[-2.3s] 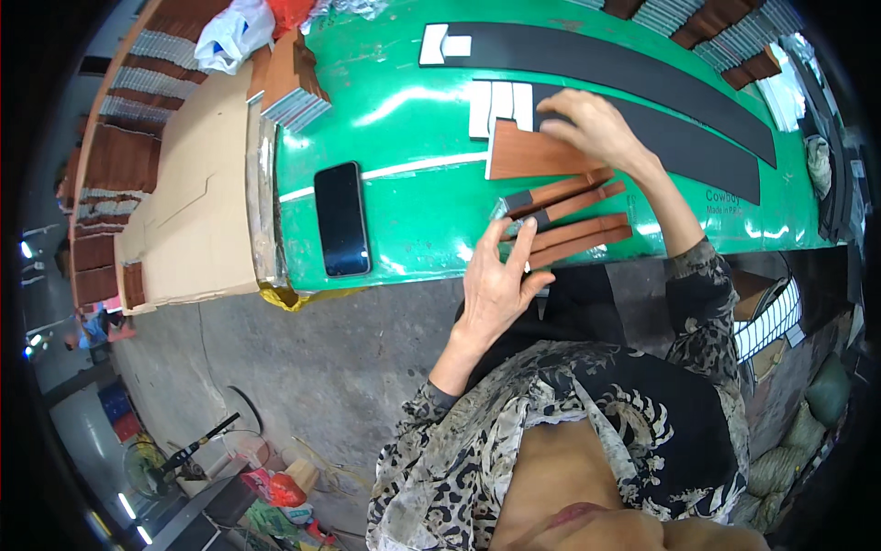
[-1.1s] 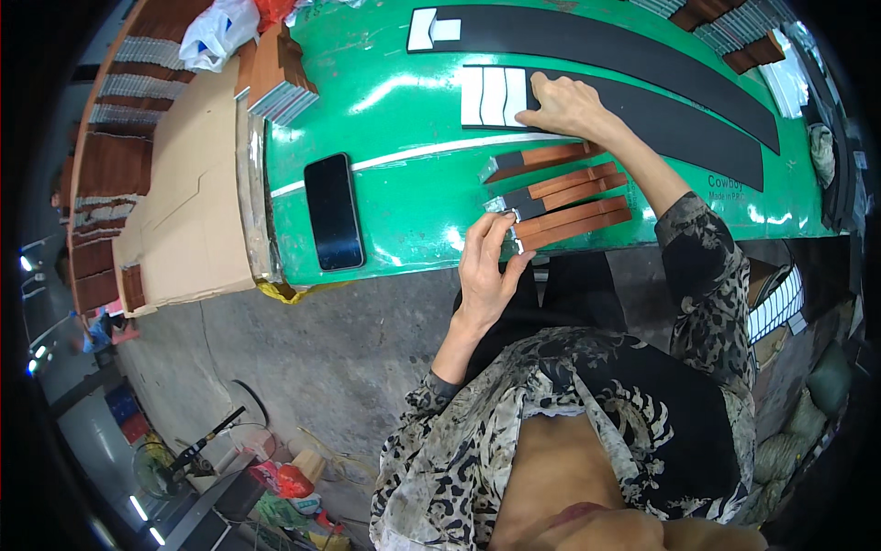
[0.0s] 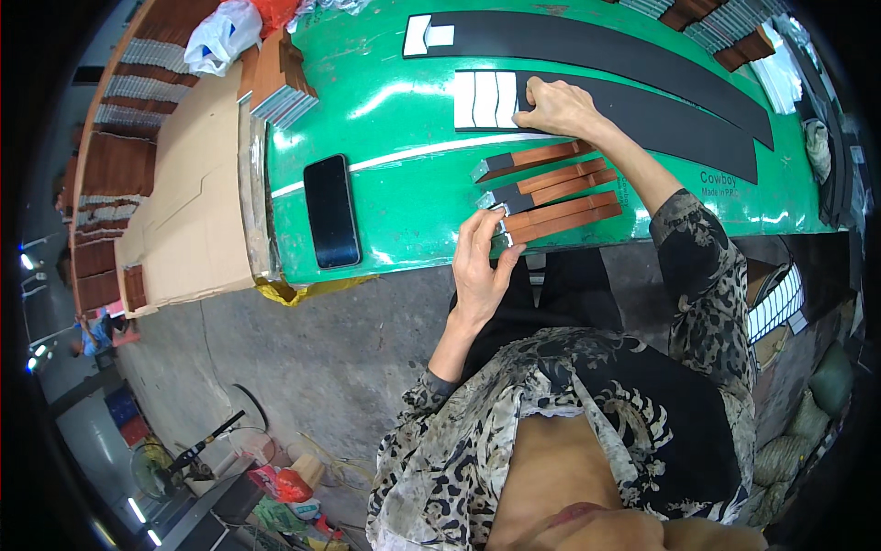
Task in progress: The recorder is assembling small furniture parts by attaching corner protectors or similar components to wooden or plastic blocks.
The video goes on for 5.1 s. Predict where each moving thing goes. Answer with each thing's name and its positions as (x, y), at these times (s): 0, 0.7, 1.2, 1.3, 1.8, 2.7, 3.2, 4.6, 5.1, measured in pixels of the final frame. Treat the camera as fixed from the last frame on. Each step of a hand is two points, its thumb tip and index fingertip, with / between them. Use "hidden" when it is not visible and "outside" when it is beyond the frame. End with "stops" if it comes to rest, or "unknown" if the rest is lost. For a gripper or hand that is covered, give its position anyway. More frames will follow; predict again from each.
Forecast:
brown wood-grain block: (557, 209) (557, 209) (557, 209) (557, 209) (557, 209) (557, 209) (555, 213) (523, 225) (522, 225)
brown wood-grain block: (560, 223) (561, 227) (557, 248) (557, 248) (557, 248) (557, 248) (559, 235) (518, 249) (517, 252)
small black foam pad: (524, 101) (538, 110) (556, 259) (560, 270) (568, 310) (614, 243) (633, 210) (516, 228) (514, 228)
left hand: (520, 246)/(498, 211) (518, 248)/(497, 212) (545, 275)/(529, 248) (555, 286)/(543, 261) (554, 314)/(553, 302) (521, 298)/(506, 266) (509, 239)/(486, 214) (510, 250)/(501, 239) (511, 251)/(502, 242)
right hand: (523, 120)/(537, 105) (540, 102)/(538, 107) (567, 251)/(564, 232) (565, 267)/(568, 253) (575, 314)/(577, 306) (618, 262)/(617, 243) (632, 217)/(625, 193) (538, 230)/(530, 212) (537, 230)/(529, 212)

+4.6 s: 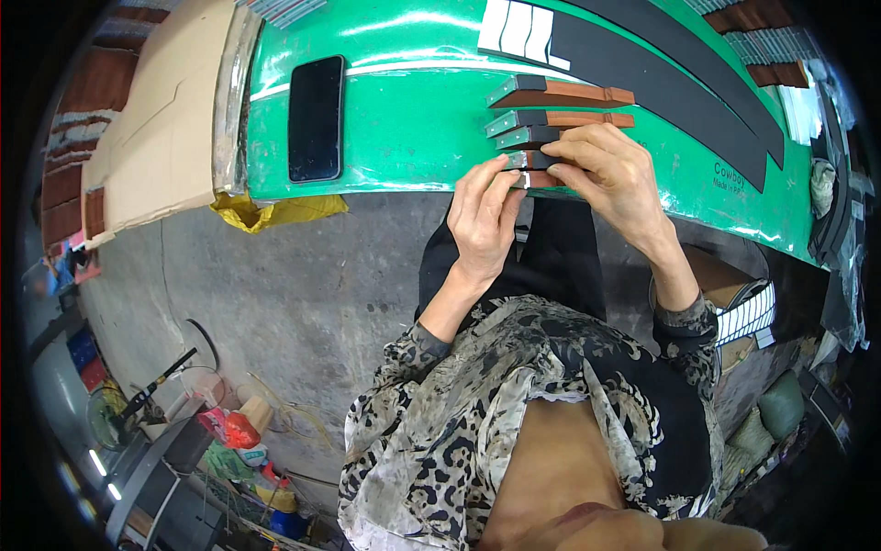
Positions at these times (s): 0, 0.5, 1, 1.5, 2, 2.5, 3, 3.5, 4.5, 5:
brown wood-grain block: (546, 179) (545, 183) (545, 184) (545, 183) (551, 179) (577, 180) (574, 181) (569, 177) (549, 185) (548, 184)
small black foam pad: hidden hidden hidden hidden hidden (561, 50) (561, 47) (606, 148) (537, 185) (536, 184)
right hand: (558, 170)/(555, 148) (557, 170)/(553, 148) (556, 169)/(552, 147) (556, 169)/(551, 149) (573, 179)/(554, 158) (562, 59)/(568, 43) (567, 50)/(564, 42) (607, 150)/(593, 134) (548, 199)/(551, 176) (546, 198)/(549, 176)

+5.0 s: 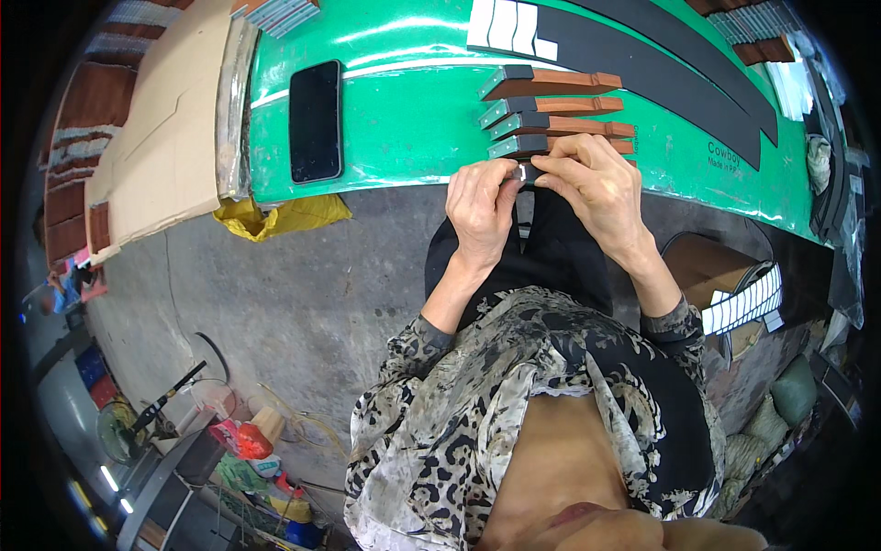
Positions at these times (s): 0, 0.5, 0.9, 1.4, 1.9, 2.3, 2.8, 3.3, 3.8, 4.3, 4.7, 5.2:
brown wood-grain block: (551, 80) (551, 80) (551, 80) (551, 80) (551, 80) (551, 80) (536, 88) (547, 95) (550, 95) stops
brown wood-grain block: (544, 171) (545, 171) (544, 172) (545, 174) (559, 160) (558, 165) (554, 164) (556, 166) (552, 150) (558, 157) stops
small black foam pad: (531, 143) (531, 143) (531, 143) (531, 143) (531, 143) (531, 143) (531, 143) (530, 151) (518, 119) (518, 130) stops
small black foam pad: (531, 171) (532, 170) (531, 171) (531, 174) (531, 160) (523, 167) (508, 167) (509, 176) (506, 139) (519, 146) stops
left hand: (515, 179)/(510, 166) (512, 179)/(509, 165) (513, 178)/(509, 166) (514, 182)/(511, 167) (511, 172)/(521, 159) (504, 181)/(521, 166) (521, 222)/(450, 109) (455, 148)/(452, 99) (438, 105)/(460, 77) (454, 65)/(443, 44) (474, 0)/outside outside
right hand: (543, 184)/(544, 162) (546, 182)/(546, 159) (543, 185)/(543, 161) (543, 187)/(542, 163) (563, 183)/(550, 162) (630, 156)/(628, 143) (641, 119)/(610, 91) (646, 123)/(605, 88) (625, 116)/(603, 96) (664, 84)/(647, 65) outside outside

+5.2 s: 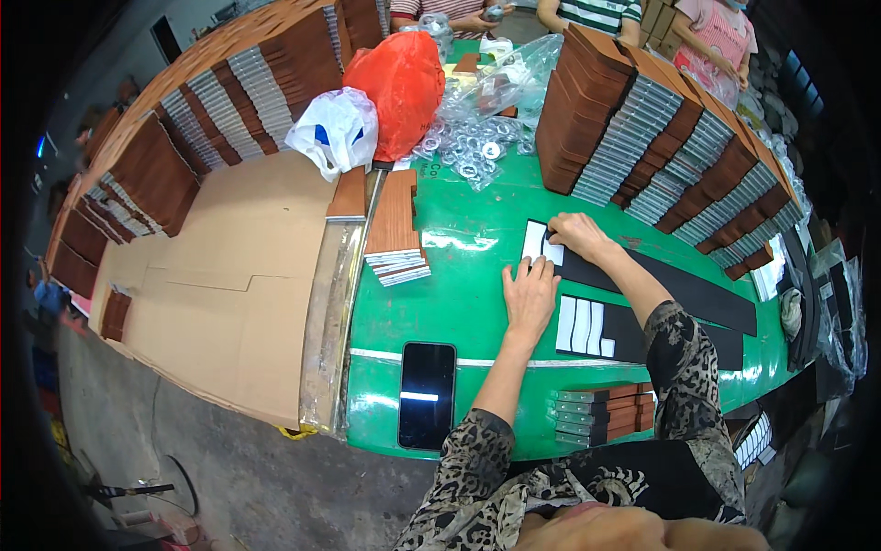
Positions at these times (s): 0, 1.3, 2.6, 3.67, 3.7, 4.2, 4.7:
small black foam pad: (552, 234) (699, 377) (658, 386) (638, 386) stops
left hand: (555, 278)/(549, 262) (530, 304)/(534, 283) (632, 429)/(632, 400) unknown
right hand: (552, 241)/(554, 231) (700, 376)/(693, 367) (658, 395)/(657, 380) (641, 390)/(645, 380) stops

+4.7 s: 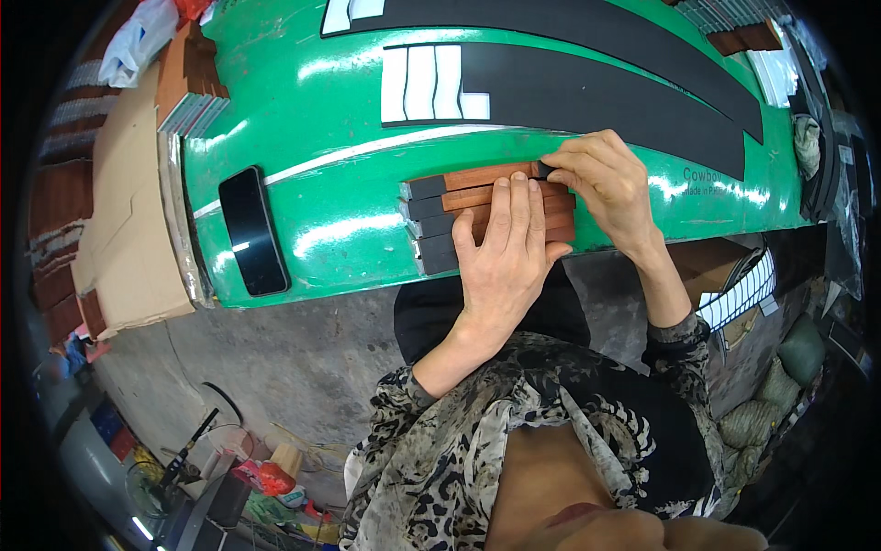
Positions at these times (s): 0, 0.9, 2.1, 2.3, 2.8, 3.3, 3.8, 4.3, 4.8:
small black foam pad: hidden hidden hidden hidden hidden hidden hidden (479, 76) (518, 60)
right hand: (556, 175)/(556, 159) (562, 178)/(560, 154) (562, 174)/(556, 158) (562, 175)/(556, 159) (558, 175)/(553, 157) (560, 174)/(555, 152) (577, 169)/(569, 154) (488, 88)/(494, 70) (521, 55)/(513, 64)

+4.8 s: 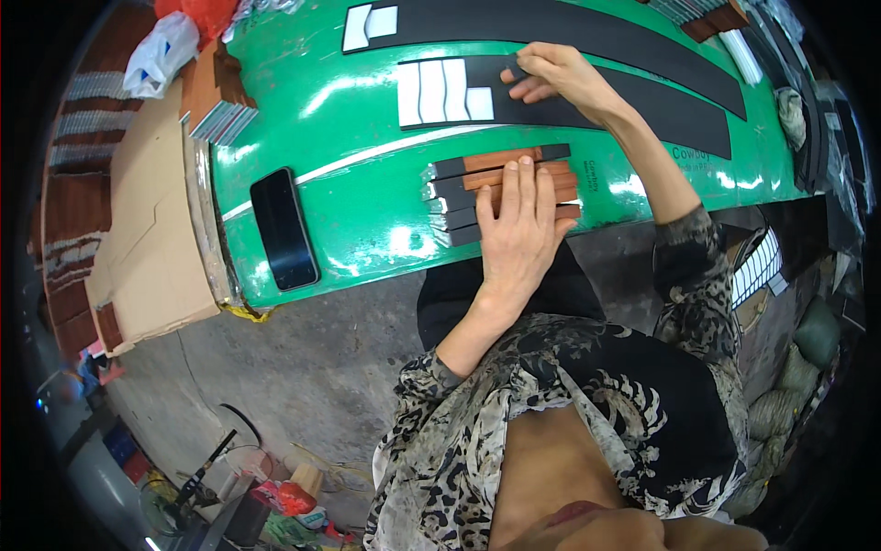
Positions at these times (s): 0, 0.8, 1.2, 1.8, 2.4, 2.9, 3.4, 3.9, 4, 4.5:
small black foam pad: (515, 67) (476, 97) (467, 114) (475, 109) stops
small black foam pad: hidden hidden hidden hidden (400, 5) (399, 4) outside (561, 182) (558, 179) (550, 173)
left hand: (565, 227)/(540, 174) (567, 225)/(545, 176) (571, 232)/(553, 182) (568, 228)/(551, 179) (564, 217)/(553, 177) (559, 217)/(550, 186) (553, 217)/(549, 173) (541, 237)/(538, 187) (541, 239)/(536, 189) (547, 247)/(540, 192)
right hand: (517, 64)/(511, 73) (489, 110)/(491, 105) (477, 104)/(484, 101) (493, 95)/(491, 97) (400, 14)/(404, 0) (404, 3)/(412, 0) outside (570, 189)/(571, 171) (565, 187)/(567, 168) (560, 180)/(561, 163)

